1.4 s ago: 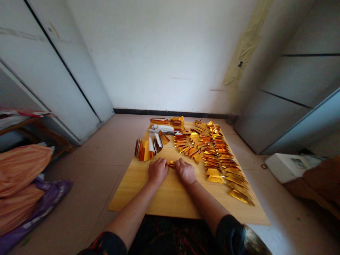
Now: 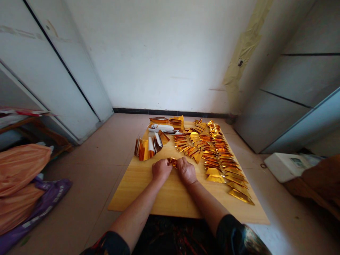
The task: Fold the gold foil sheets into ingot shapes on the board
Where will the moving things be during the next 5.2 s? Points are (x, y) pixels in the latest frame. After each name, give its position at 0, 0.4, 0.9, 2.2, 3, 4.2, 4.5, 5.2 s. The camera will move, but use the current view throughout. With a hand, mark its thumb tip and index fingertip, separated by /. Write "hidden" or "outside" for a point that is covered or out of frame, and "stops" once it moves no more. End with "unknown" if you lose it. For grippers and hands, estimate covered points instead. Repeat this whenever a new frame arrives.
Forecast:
folded gold foil ingot: (173, 161) (173, 162) (175, 161) (189, 163) (215, 141) (213, 137) (213, 135) (213, 133)
left hand: (170, 164)/(170, 166) (171, 164)/(170, 166) (171, 164)/(170, 167) (177, 171)/(174, 173) (173, 170)/(172, 174) stops
right hand: (179, 163)/(179, 165) (178, 162)/(179, 165) (180, 161)/(180, 164) (197, 163)/(196, 167) (213, 143)/(213, 144) (212, 141)/(211, 143) (209, 140)/(210, 141) (211, 139)/(211, 140)

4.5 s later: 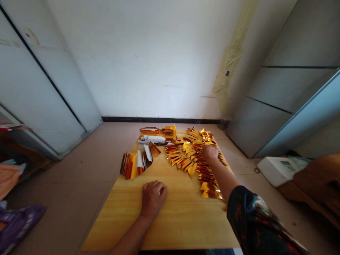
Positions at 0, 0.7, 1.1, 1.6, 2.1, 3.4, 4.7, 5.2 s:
left hand: (165, 187)/(165, 192) (165, 187)/(165, 192) (165, 187)/(165, 192) (163, 185)/(165, 187) (144, 174)/(142, 169) (142, 169)/(139, 174) (158, 190)/(167, 185) (162, 195)/(171, 193)
right hand: (203, 149)/(204, 150) (205, 148)/(204, 149) (207, 148)/(206, 149) (172, 191)/(170, 189) (169, 192)/(169, 195) (169, 192)/(169, 195) (177, 197)/(173, 192) (190, 221)/(174, 202)

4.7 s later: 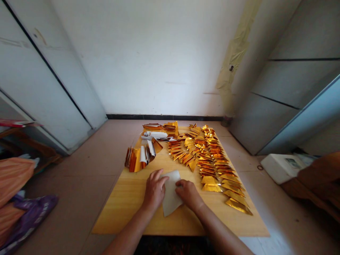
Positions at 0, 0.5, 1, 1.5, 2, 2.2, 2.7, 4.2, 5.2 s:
gold foil sheet with white back: (172, 191) (172, 191) (168, 183) (168, 180) (169, 180) stops
left hand: (161, 183)/(169, 178) (164, 187)/(173, 186) (164, 185)/(170, 180) (157, 181)/(165, 173) (162, 182)/(166, 179) (161, 183)/(166, 180) (164, 182)/(166, 183) (163, 186)/(166, 178) (159, 190)/(165, 178)
right hand: (179, 190)/(175, 185) (191, 211)/(176, 194) (179, 177)/(177, 180) (177, 173)/(177, 175) (179, 175)/(177, 171) (179, 174)/(177, 172) (179, 175)/(178, 176) (170, 186)/(167, 186) (190, 183)/(185, 184)

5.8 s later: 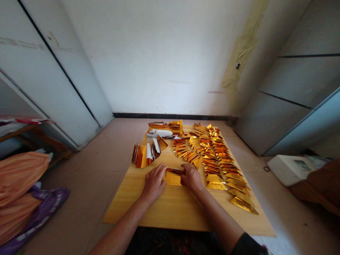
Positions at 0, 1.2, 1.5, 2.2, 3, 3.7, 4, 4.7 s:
left hand: (162, 181)/(167, 167) (167, 172)/(163, 159) (171, 189)/(174, 181) (169, 171)/(170, 164) (170, 172)/(171, 166) (172, 173)/(173, 174) (171, 173)/(173, 172) (166, 173)/(172, 170)
right hand: (185, 175)/(181, 166) (178, 181)/(177, 183) (179, 182)/(179, 184) (184, 170)/(183, 169) (185, 170)/(183, 173) (183, 174)/(181, 176) (176, 180)/(174, 180) (185, 181)/(185, 184)

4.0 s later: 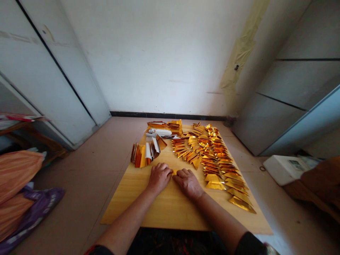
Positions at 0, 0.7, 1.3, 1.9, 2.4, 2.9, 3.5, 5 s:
left hand: (171, 173)/(172, 172) (165, 173)/(171, 169) (166, 174)/(168, 173) (169, 176)/(170, 177) (169, 174)/(170, 177) (169, 173)/(166, 175) (167, 173)/(165, 175) (165, 182)/(172, 178)
right hand: (175, 180)/(174, 179) (185, 181)/(184, 184) (186, 177)/(181, 172) (185, 178)/(183, 180) (183, 175)/(184, 179) (184, 173)/(185, 176) (183, 173)/(185, 173) (174, 174)/(179, 172)

